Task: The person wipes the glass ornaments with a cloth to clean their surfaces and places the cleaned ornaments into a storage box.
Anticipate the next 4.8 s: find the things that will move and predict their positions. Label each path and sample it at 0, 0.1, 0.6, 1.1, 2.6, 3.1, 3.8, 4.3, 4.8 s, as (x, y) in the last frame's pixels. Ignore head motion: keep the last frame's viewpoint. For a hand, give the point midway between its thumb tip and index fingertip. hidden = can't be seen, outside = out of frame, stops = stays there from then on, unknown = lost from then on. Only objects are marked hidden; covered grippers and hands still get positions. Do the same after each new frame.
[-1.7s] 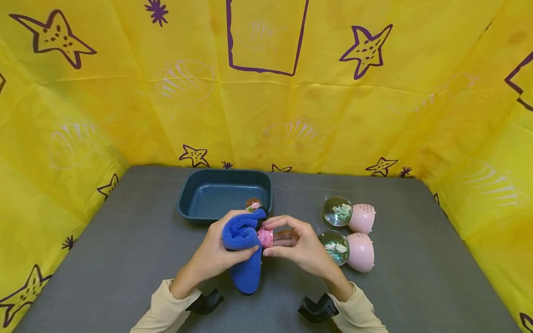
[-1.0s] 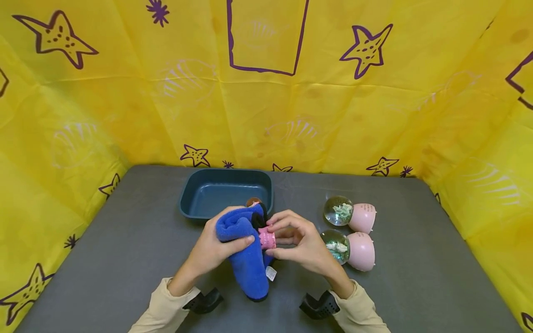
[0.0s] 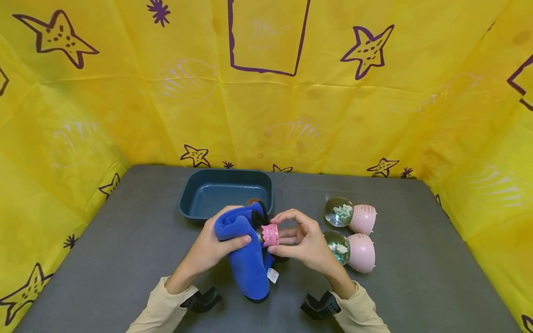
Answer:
small snow globe with bright pink base: (266, 235) (269, 232) (271, 233) (269, 230) (265, 232) (266, 229) (265, 230) (265, 227) (273, 225)
right hand: (269, 239) (270, 234) (268, 230) (272, 230) (270, 242) (271, 234) (270, 233) (267, 225) (274, 221)

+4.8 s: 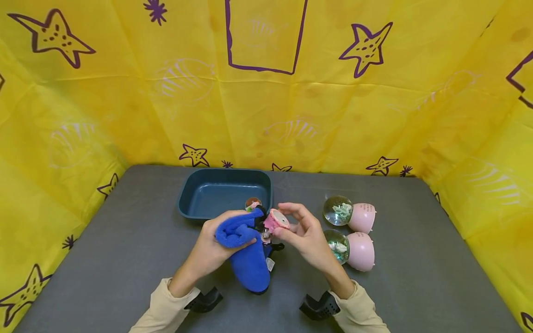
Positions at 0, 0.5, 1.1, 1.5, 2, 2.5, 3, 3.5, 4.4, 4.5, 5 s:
blue cleaning cloth: (246, 249) (246, 246) (249, 250) (240, 249) (245, 252) (236, 239) (245, 242) (248, 248) (245, 252) (245, 251) (243, 248)
small snow globe with bright pink base: (272, 225) (270, 230) (272, 237) (272, 236) (271, 237) (271, 232) (269, 229) (269, 234) (264, 242) (265, 240) (266, 234)
left hand: (249, 229) (247, 225) (256, 233) (241, 224) (252, 230) (235, 217) (245, 221) (249, 227) (246, 228) (247, 226) (250, 231)
right hand: (273, 220) (264, 228) (263, 240) (264, 239) (267, 240) (269, 237) (268, 234) (263, 241) (261, 248) (261, 247) (262, 238)

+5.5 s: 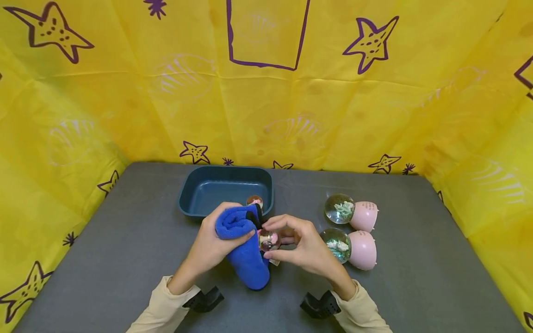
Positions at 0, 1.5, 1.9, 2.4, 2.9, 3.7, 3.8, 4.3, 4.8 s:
blue cleaning cloth: (244, 245) (246, 244) (247, 256) (240, 236) (230, 232) (229, 245) (230, 246) (233, 250) (236, 254)
small snow globe with bright pink base: (266, 239) (268, 237) (267, 239) (276, 223) (274, 210) (256, 187) (256, 187) (253, 186) (252, 190)
left hand: (246, 224) (246, 227) (250, 231) (233, 215) (224, 211) (241, 229) (242, 232) (245, 239) (246, 248)
right hand: (263, 246) (261, 239) (267, 249) (279, 232) (274, 213) (254, 186) (253, 184) (247, 183) (244, 185)

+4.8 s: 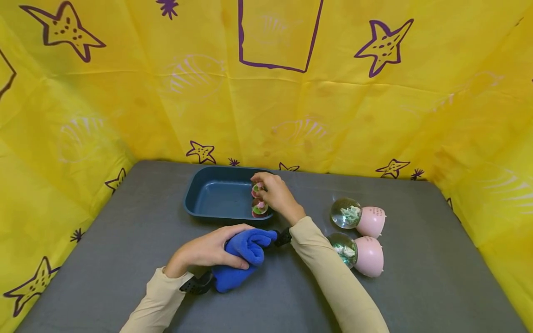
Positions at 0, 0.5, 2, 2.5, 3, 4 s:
blue cleaning cloth: (242, 256) (241, 256) (243, 251) (248, 243) (251, 245) (252, 246)
large snow globe with pale pink base: (357, 253) (357, 253) (357, 253) (357, 253) (354, 254) (330, 243)
left hand: (252, 250) (253, 250) (252, 245) (255, 235) (258, 237) (261, 238)
right hand: (250, 186) (251, 187) (301, 215) (329, 234) (350, 248) (329, 243)

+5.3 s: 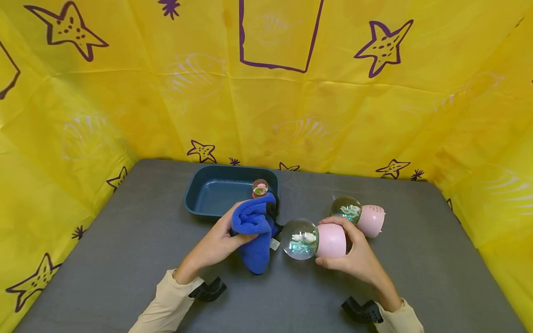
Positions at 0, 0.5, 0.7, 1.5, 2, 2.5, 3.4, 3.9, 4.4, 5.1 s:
blue cleaning cloth: (256, 231) (268, 247) (266, 251) (262, 251) (266, 250) (256, 246) (261, 248) (252, 248) (266, 248) (254, 253)
large snow globe with pale pink base: (315, 240) (304, 249) (302, 252) (302, 254) (300, 251) (300, 255) (301, 250) (298, 249) (296, 253) (291, 259)
left hand: (255, 219) (275, 240) (275, 242) (268, 240) (277, 247) (258, 228) (271, 247) (262, 239) (277, 252) (266, 238)
right hand: (318, 243) (306, 251) (303, 253) (303, 256) (301, 253) (303, 258) (302, 250) (299, 251) (296, 255) (293, 263)

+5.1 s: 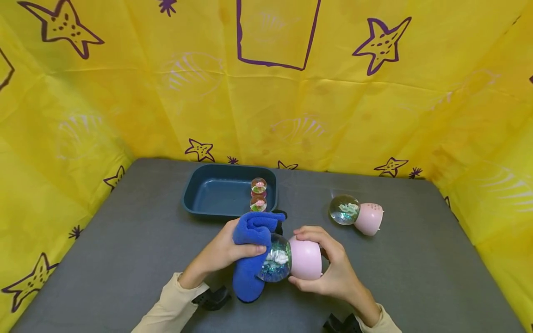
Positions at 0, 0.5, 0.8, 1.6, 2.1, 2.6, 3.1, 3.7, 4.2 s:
blue cleaning cloth: (252, 252) (256, 250) (259, 246) (256, 244) (260, 244) (270, 242) (268, 248) (256, 250) (257, 255)
left hand: (264, 237) (268, 250) (270, 254) (266, 236) (268, 236) (278, 246) (280, 249) (270, 233) (271, 237)
right hand: (291, 262) (289, 258) (292, 251) (291, 256) (294, 252) (296, 251) (293, 257) (290, 262) (290, 269)

